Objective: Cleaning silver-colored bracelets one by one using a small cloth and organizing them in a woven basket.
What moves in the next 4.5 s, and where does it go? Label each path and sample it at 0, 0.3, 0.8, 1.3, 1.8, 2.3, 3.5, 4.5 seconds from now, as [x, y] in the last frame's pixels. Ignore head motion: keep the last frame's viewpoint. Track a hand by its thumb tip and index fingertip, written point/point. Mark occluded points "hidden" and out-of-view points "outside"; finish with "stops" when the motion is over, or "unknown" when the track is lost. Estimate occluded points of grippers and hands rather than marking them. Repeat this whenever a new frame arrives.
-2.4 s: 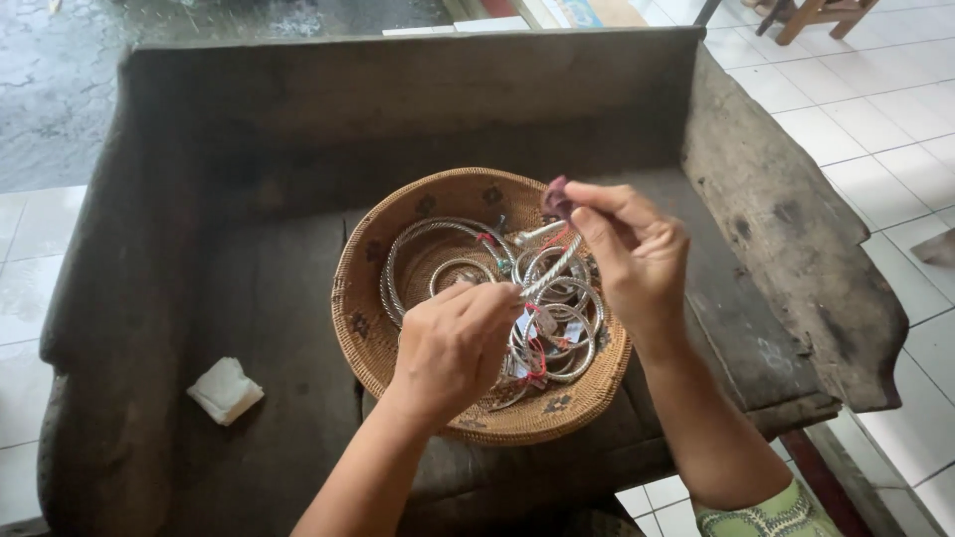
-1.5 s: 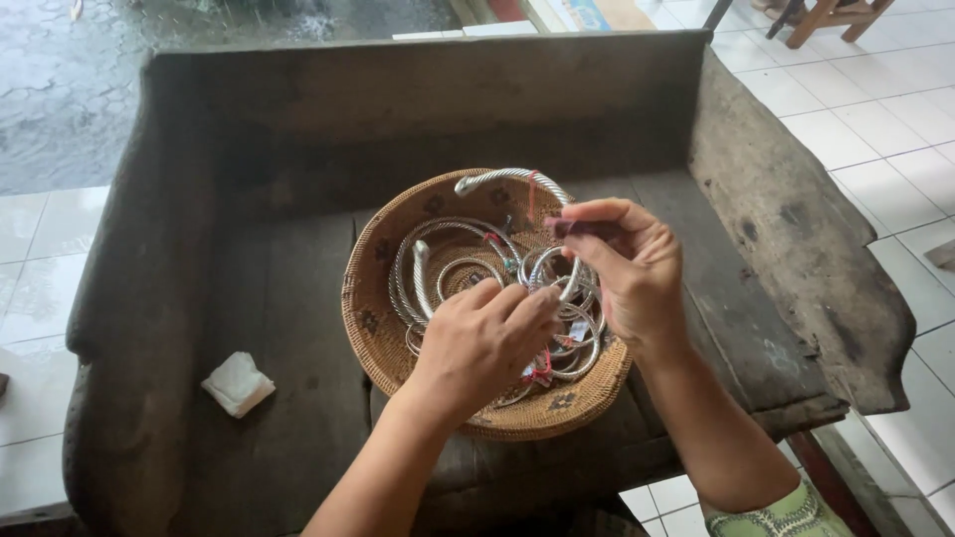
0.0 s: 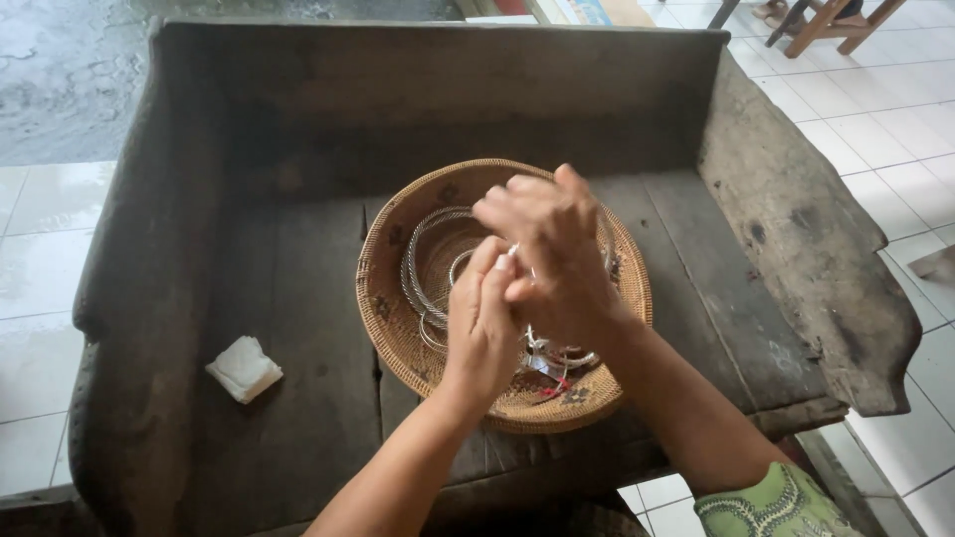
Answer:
twisted silver open bangle: [512, 254] [540, 227] [596, 243] [570, 267] [570, 265] [570, 244] [546, 263] [586, 239]
small maroon polishing cloth: hidden hidden hidden [576, 246] [569, 233] [573, 207] hidden [617, 216]
left hand: [499, 255]/[536, 264] [504, 260]/[536, 288] [566, 302]/[585, 307] [552, 295]/[571, 297] [553, 291]/[571, 292] [548, 288]/[567, 299] [541, 287]/[547, 298] [554, 294]/[577, 304]
right hand: [512, 304]/[479, 203] [583, 208]/[542, 172] [643, 172]/[601, 228] [601, 242]/[556, 199] [598, 234]/[549, 181] [606, 223]/[556, 217] [530, 309]/[536, 253] [657, 195]/[605, 231]

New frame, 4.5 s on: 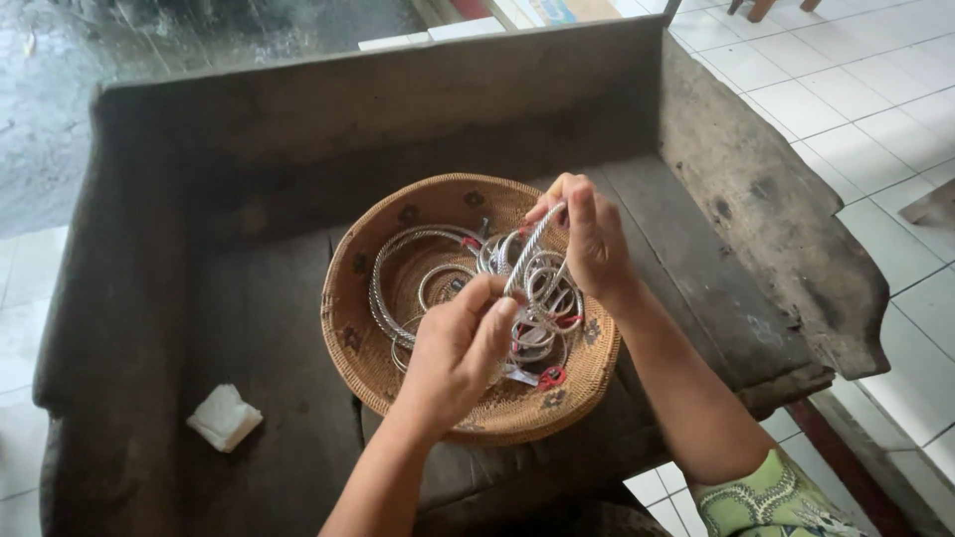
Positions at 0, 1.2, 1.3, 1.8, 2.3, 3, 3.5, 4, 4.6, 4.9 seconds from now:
twisted silver open bangle: [533, 245] [533, 253] [534, 253] [532, 247] [531, 252] [515, 284] [509, 286] [514, 283] [528, 283] [549, 252]
left hand: [505, 305]/[530, 310] [513, 303]/[519, 311] [518, 303]/[514, 329] [516, 302]/[518, 329] [512, 305]/[515, 333] [513, 308]/[496, 333] [514, 304]/[509, 306] [518, 302]/[518, 311] [523, 310]/[521, 324] [521, 305]/[524, 319]
right hand: [595, 192]/[557, 232] [489, 297]/[504, 266] [543, 229]/[536, 189] [546, 227]/[532, 211] [558, 212]/[541, 217] [511, 292]/[500, 238] [479, 316]/[498, 269] [497, 305]/[510, 276] [549, 259]/[544, 271] [616, 167]/[586, 240]

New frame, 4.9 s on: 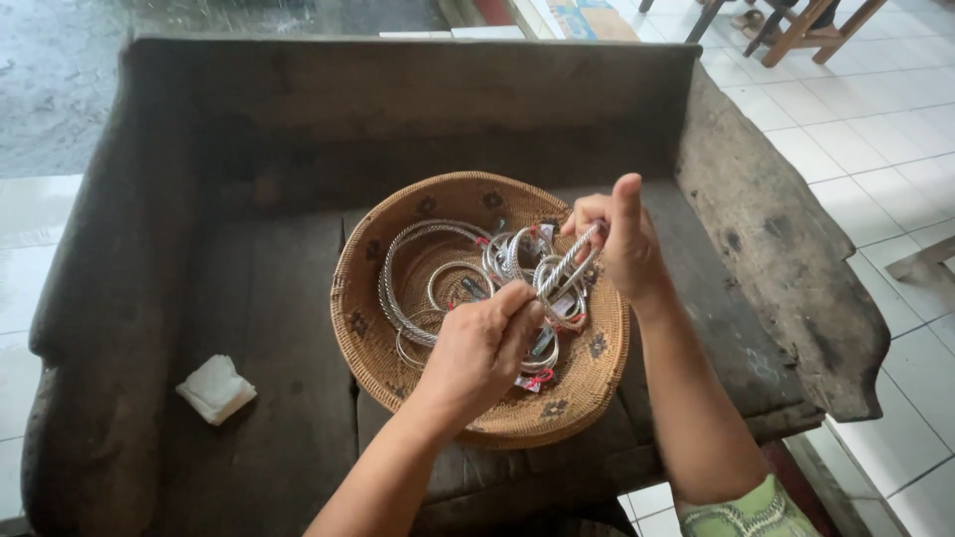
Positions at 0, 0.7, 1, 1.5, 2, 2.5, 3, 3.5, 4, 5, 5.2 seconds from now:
twisted silver open bangle: [569, 261] [554, 262] [547, 249] [535, 242] [533, 243] [563, 246] [539, 264] [556, 243] [529, 283] [545, 246] [540, 244]
small maroon polishing cloth: [600, 233] hidden hidden hidden [573, 217] [621, 226] hidden hidden hidden [577, 208] [583, 209]
left hand: [535, 311]/[537, 326] [529, 310]/[532, 330] [527, 307]/[530, 328] [515, 297]/[528, 323] [516, 300]/[523, 329] [509, 303]/[525, 293] [517, 300]/[530, 303] [516, 300]/[528, 309] [530, 307]/[527, 309] [514, 297]/[531, 311] [511, 294]/[524, 306]
right hand: [646, 185]/[604, 255] [589, 244]/[555, 234] [585, 215]/[562, 228] [570, 204]/[552, 217] [605, 191]/[559, 240] [665, 231]/[607, 242] [542, 321]/[547, 255] [620, 204]/[580, 220] [515, 348]/[528, 276] [590, 237]/[551, 189] [585, 214]/[575, 199]

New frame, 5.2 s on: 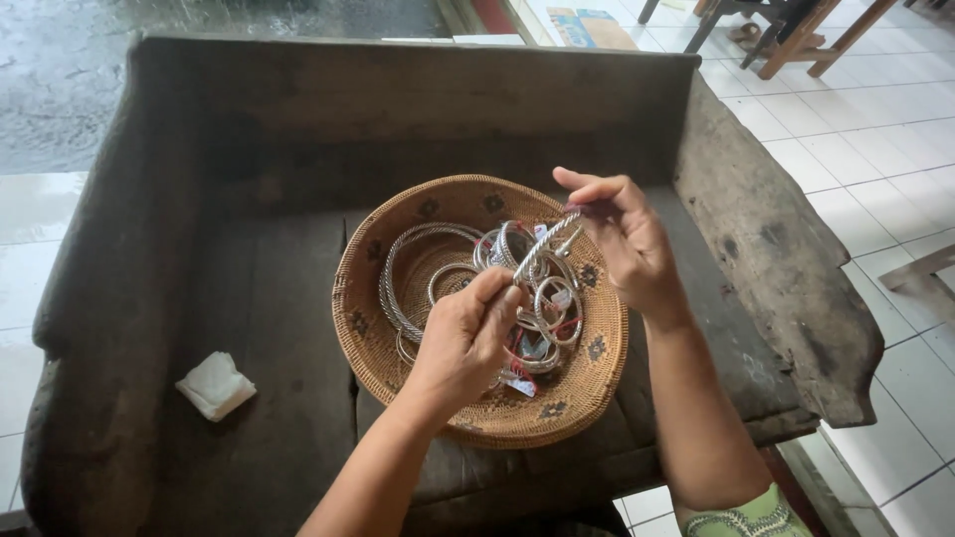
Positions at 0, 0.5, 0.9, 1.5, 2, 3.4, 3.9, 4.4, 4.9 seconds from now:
twisted silver open bangle: [542, 245] [538, 235] [542, 231] [545, 228] [538, 235] [536, 219] [534, 240] [540, 227] [546, 233]
small maroon polishing cloth: [585, 210] [635, 177] [646, 181] [601, 198] [572, 212] hidden hidden hidden hidden
left hand: [512, 293]/[526, 305] [503, 285]/[521, 296] [498, 282]/[517, 295] [502, 282]/[519, 295] [503, 282]/[517, 299] [494, 279]/[510, 292] [505, 285]/[516, 296] [501, 285]/[514, 294] [504, 292]/[508, 303]
right hand: [586, 215]/[577, 200] [653, 185]/[621, 170] [656, 187]/[646, 159] [608, 197]/[591, 187] [592, 215]/[559, 190] [531, 250]/[496, 222] [540, 232]/[505, 217] [530, 256]/[496, 224] [499, 277]/[474, 250]

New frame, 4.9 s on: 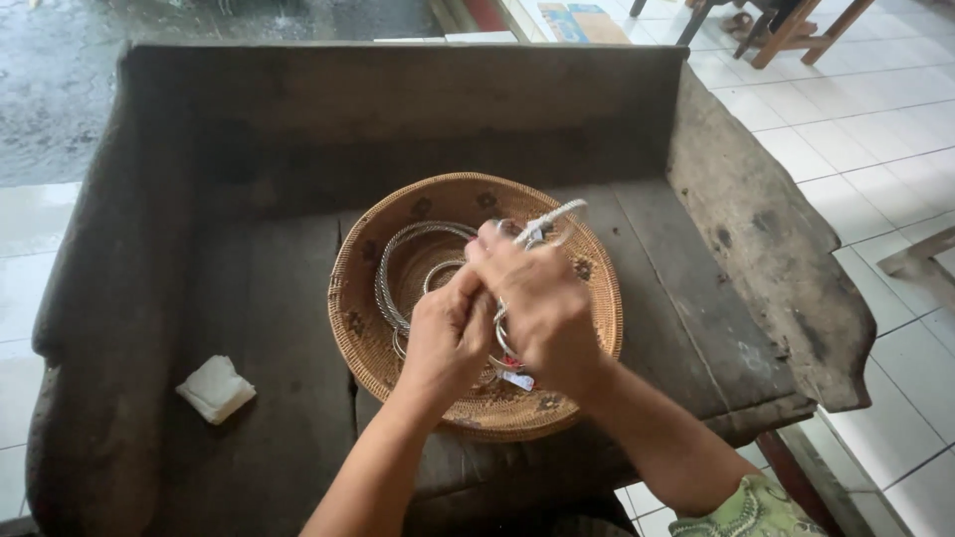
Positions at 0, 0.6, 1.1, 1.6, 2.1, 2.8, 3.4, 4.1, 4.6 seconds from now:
twisted silver open bangle: [533, 228] [520, 244] [537, 222] [530, 243] [518, 253] [531, 239] [531, 240] [554, 232] [531, 256]
small maroon polishing cloth: hidden [547, 210] [614, 184] [562, 212] [557, 210] [550, 208] hidden hidden hidden
left hand: [493, 288]/[497, 299] [495, 284]/[511, 297] [486, 280]/[508, 290] [501, 287]/[518, 281] [490, 286]/[510, 289] [498, 289]/[515, 290] [499, 289]/[518, 290] [497, 297]/[515, 301] [507, 294]/[521, 294]
right hand: [487, 273]/[461, 247] [575, 206]/[534, 188] [603, 192]/[599, 163] [571, 212]/[549, 186] [555, 242]/[519, 221] [583, 213]/[546, 188] [581, 228]/[554, 202] [553, 264]/[519, 252] [571, 241]/[527, 225]

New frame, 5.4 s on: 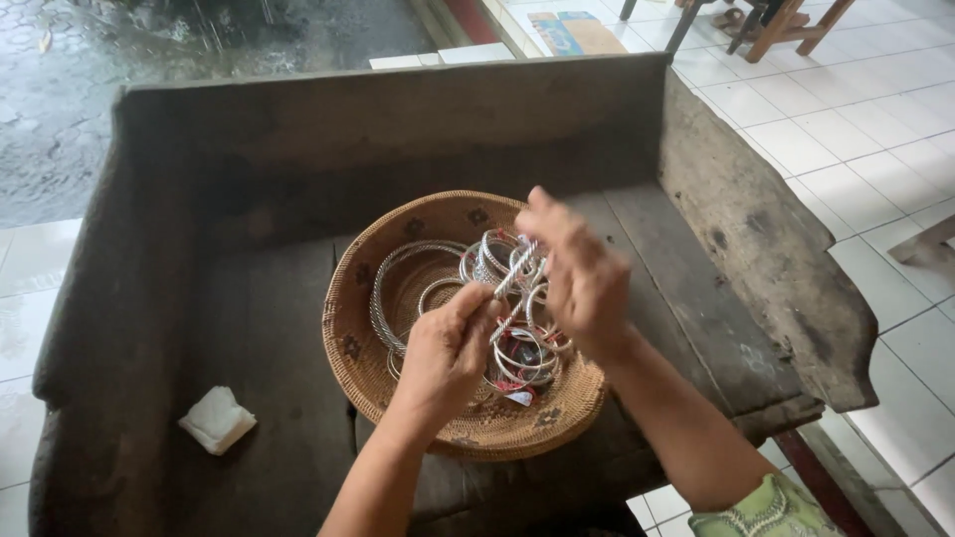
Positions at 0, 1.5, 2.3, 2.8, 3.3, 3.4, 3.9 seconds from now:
twisted silver open bangle: [518, 267] [489, 242] [474, 238] [493, 242] [511, 240] [518, 248] [514, 248]
small maroon polishing cloth: hidden [507, 286] [514, 301] [477, 272] [489, 271] [491, 276] [485, 287]
left hand: [493, 309]/[509, 315] [507, 313]/[498, 300] [486, 303]/[484, 296] [484, 299]/[504, 316] [490, 306]/[508, 316] [495, 308]/[513, 316] [498, 312]/[517, 322]
right hand: [561, 246]/[526, 221] [509, 274]/[509, 277] [516, 292]/[502, 271] [481, 305]/[468, 290] [497, 274]/[484, 267] [501, 280]/[488, 274] [490, 299]/[472, 292]

